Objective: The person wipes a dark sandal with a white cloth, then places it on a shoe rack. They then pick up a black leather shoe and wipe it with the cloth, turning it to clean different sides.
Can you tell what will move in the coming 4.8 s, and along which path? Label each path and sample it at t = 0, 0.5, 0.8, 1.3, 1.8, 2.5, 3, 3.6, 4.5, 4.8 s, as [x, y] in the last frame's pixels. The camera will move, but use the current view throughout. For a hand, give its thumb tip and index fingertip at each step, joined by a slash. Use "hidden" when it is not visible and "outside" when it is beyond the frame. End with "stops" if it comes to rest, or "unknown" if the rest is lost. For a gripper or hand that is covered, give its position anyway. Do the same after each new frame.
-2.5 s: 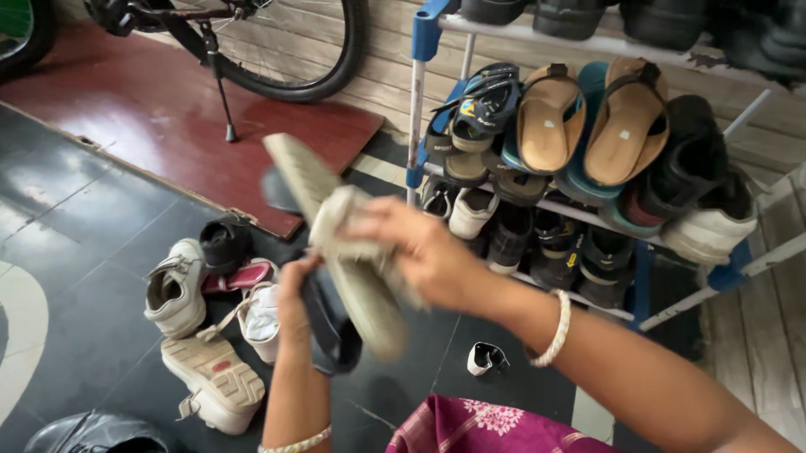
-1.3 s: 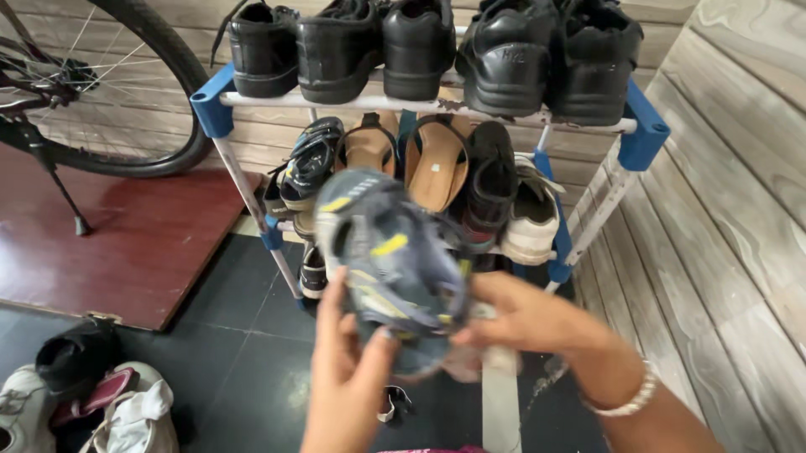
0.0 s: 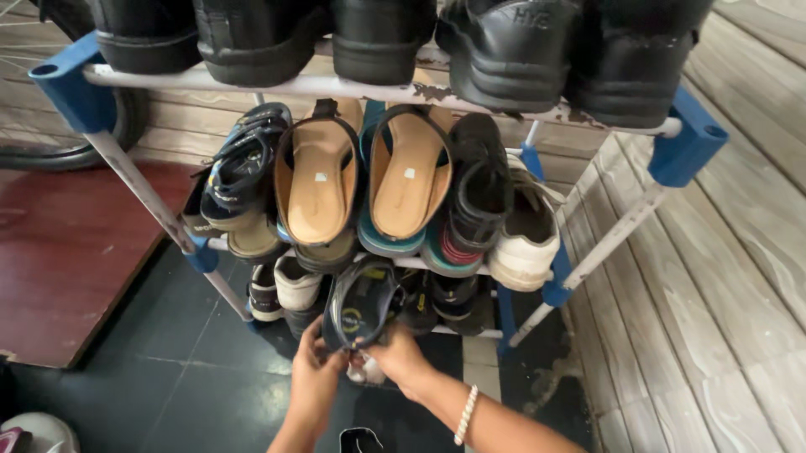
dark sandal with yellow accents: [361, 302] [349, 312] [354, 303] [342, 307] [345, 299] [358, 287] [367, 283] stops
white cloth: [366, 369] [354, 368] [387, 350] [410, 313] [407, 314] [404, 315] [391, 338] [212, 432] outside outside
left hand: [346, 353]/[325, 316] [335, 351]/[315, 310] [334, 351]/[316, 314] [327, 359]/[307, 323] [335, 341]/[312, 309] [355, 302]/[333, 280] [351, 348]/[336, 305] outside outside outside
right hand: [355, 344]/[354, 337] [349, 343]/[348, 338] [375, 340]/[384, 316] [373, 327]/[353, 285] [383, 315]/[368, 271] [379, 332]/[357, 293] [368, 366]/[345, 322] outside outside outside

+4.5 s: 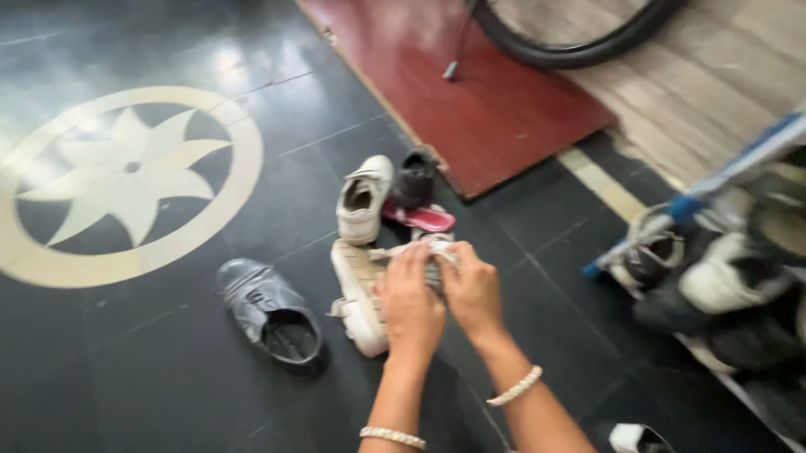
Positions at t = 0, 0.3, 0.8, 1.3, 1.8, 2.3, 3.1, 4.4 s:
white cloth: [436, 258] [327, 273] [316, 295] [405, 251] [567, 282] [526, 314] [538, 298] [505, 267]
black leather lace-up shoe: [271, 312] [283, 293] [268, 295] [357, 221] [543, 245] [491, 277] [508, 270] [534, 279]
left hand: [424, 290]/[419, 247] [292, 312]/[255, 291] [276, 329]/[250, 311] [344, 263]/[329, 233] [558, 320]/[546, 296] [448, 287]/[474, 256] [441, 283]/[489, 258] [441, 282]/[498, 255]
right hand: [444, 260]/[443, 252] [340, 302]/[331, 279] [323, 331]/[318, 295] [397, 283]/[409, 241] [556, 299]/[571, 267] [517, 332]/[532, 307] [550, 300]/[555, 271] [528, 295]/[511, 254]

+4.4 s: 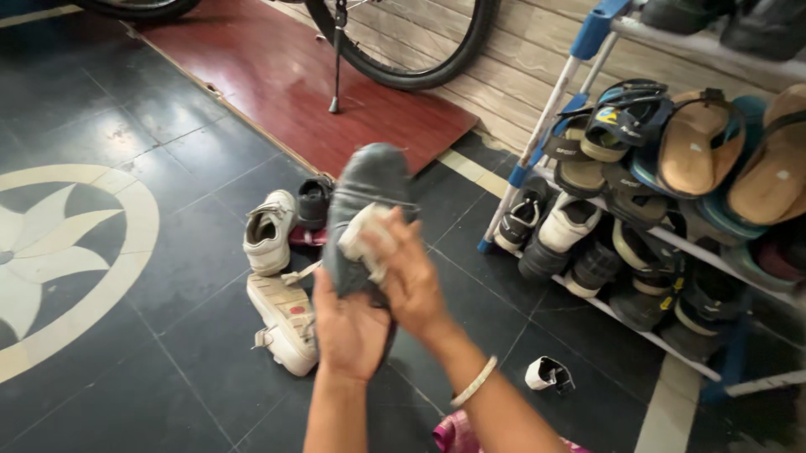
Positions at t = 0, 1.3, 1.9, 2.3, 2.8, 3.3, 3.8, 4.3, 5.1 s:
white cloth: [366, 239] [352, 267] [435, 176] [345, 236] [420, 173] [440, 165] [382, 202] [383, 219] [433, 184]
black leather lace-up shoe: [368, 233] [382, 253] [394, 263] [354, 219] [380, 244] [412, 258] [383, 248] [374, 236] [405, 238]
left hand: [320, 265]/[365, 234] [403, 298]/[413, 282] [395, 286]/[414, 259] [314, 266]/[351, 230] [333, 278]/[369, 246] [364, 280]/[400, 255] [343, 274]/[380, 241] [336, 268]/[373, 235] [369, 272]/[402, 244]
right hand: [391, 257]/[367, 227] [393, 266]/[356, 261] [445, 210]/[418, 174] [378, 266]/[341, 250] [444, 217]/[430, 170] [454, 199]/[437, 160] [402, 236]/[376, 205] [409, 249]/[383, 216] [427, 218]/[438, 172]

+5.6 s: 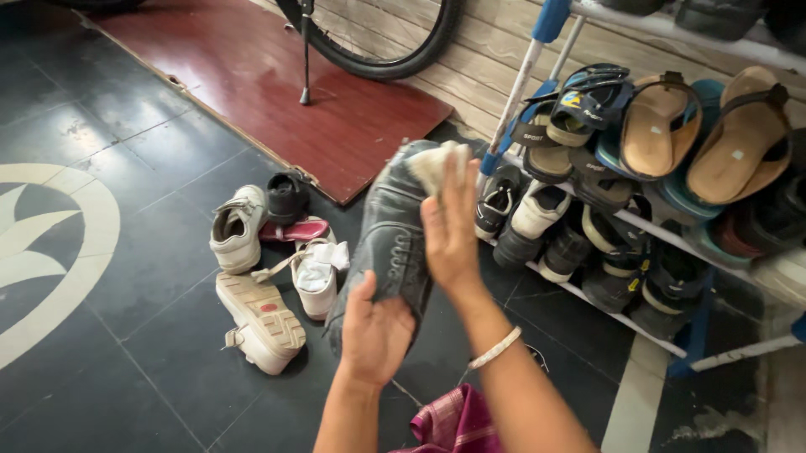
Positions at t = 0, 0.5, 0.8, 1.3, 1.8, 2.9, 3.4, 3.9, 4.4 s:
white cloth: [435, 166] [365, 199] [377, 215] [391, 239] [428, 227] [330, 217] [363, 199] [383, 196] [340, 212]
black leather lace-up shoe: [388, 245] [373, 249] [344, 235] [321, 221] [357, 222] [328, 224] [346, 222] [352, 204] [345, 240]
left hand: [364, 270]/[407, 247] [343, 261]/[388, 233] [308, 260]/[341, 229] [347, 242]/[368, 225] [330, 235]/[328, 214] [348, 258]/[296, 225] [370, 261]/[312, 213] [371, 259]/[320, 199] [349, 261]/[314, 220]
right hand: [421, 205]/[436, 160] [374, 234]/[365, 195] [380, 243]/[395, 196] [382, 253]/[383, 228] [415, 241]/[406, 212] [354, 233]/[341, 182] [388, 206]/[379, 169] [404, 209]/[396, 177] [355, 242]/[333, 198]

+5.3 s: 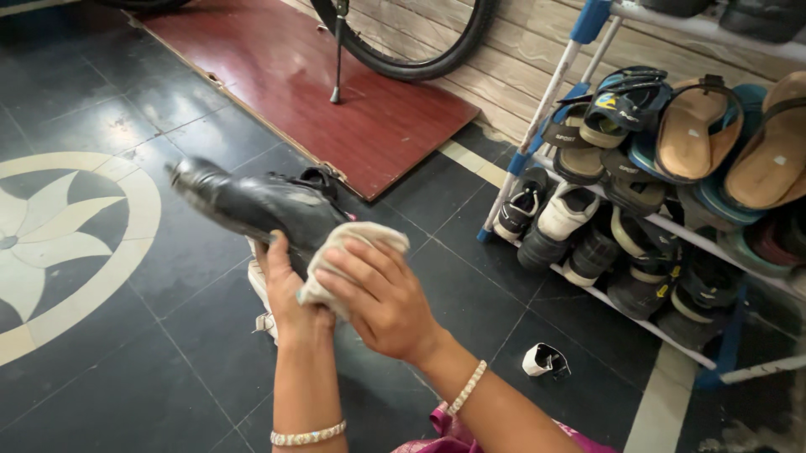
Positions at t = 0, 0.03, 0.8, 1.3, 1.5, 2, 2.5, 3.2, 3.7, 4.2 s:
white cloth: [350, 260] [350, 264] [412, 213] [410, 215] [410, 203] [426, 204] [357, 273] [339, 255] hidden hidden
black leather lace-up shoe: [275, 214] [274, 217] [334, 235] [309, 235] [318, 237] [340, 222] [272, 221] [285, 210] [277, 195] [288, 203]
left hand: [281, 235]/[279, 214] [276, 235]/[283, 214] [308, 256]/[343, 229] [300, 260]/[326, 230] [304, 264]/[337, 232] [318, 259]/[354, 235] [262, 256]/[296, 225] [292, 260]/[332, 233] [285, 258]/[322, 233] [289, 265]/[317, 235]
right hand: [350, 293]/[331, 262] [351, 295]/[334, 263] [414, 211]/[392, 218] [413, 218]/[399, 212] [414, 215]/[395, 212] [433, 207]/[408, 202] [361, 287]/[374, 229] [385, 274]/[366, 256] [367, 274]/[346, 258] [375, 272]/[364, 258]

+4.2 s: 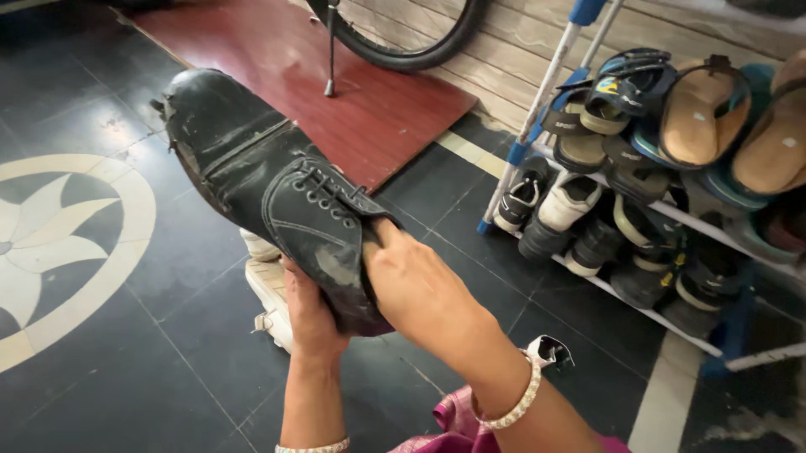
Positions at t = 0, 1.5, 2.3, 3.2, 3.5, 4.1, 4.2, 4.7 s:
white cloth: hidden [397, 165] [348, 221] [385, 157] [417, 222] [380, 257] [371, 259] [367, 249]
black leather lace-up shoe: [283, 201] [394, 268] [374, 282] [406, 283] [387, 279] [350, 270] stops
left hand: [286, 265]/[314, 234] [388, 270]/[380, 232] [350, 253]/[362, 227] [393, 259]/[392, 230] [361, 267]/[375, 238] [324, 258]/[340, 231] [319, 258]/[344, 232] [318, 263]/[359, 239]
right hand: [373, 274]/[361, 259] [406, 204]/[399, 183] [383, 259]/[338, 218] [378, 206]/[401, 145] [404, 205]/[380, 201] [375, 228]/[371, 215] [371, 234]/[377, 211] [365, 249]/[373, 205]

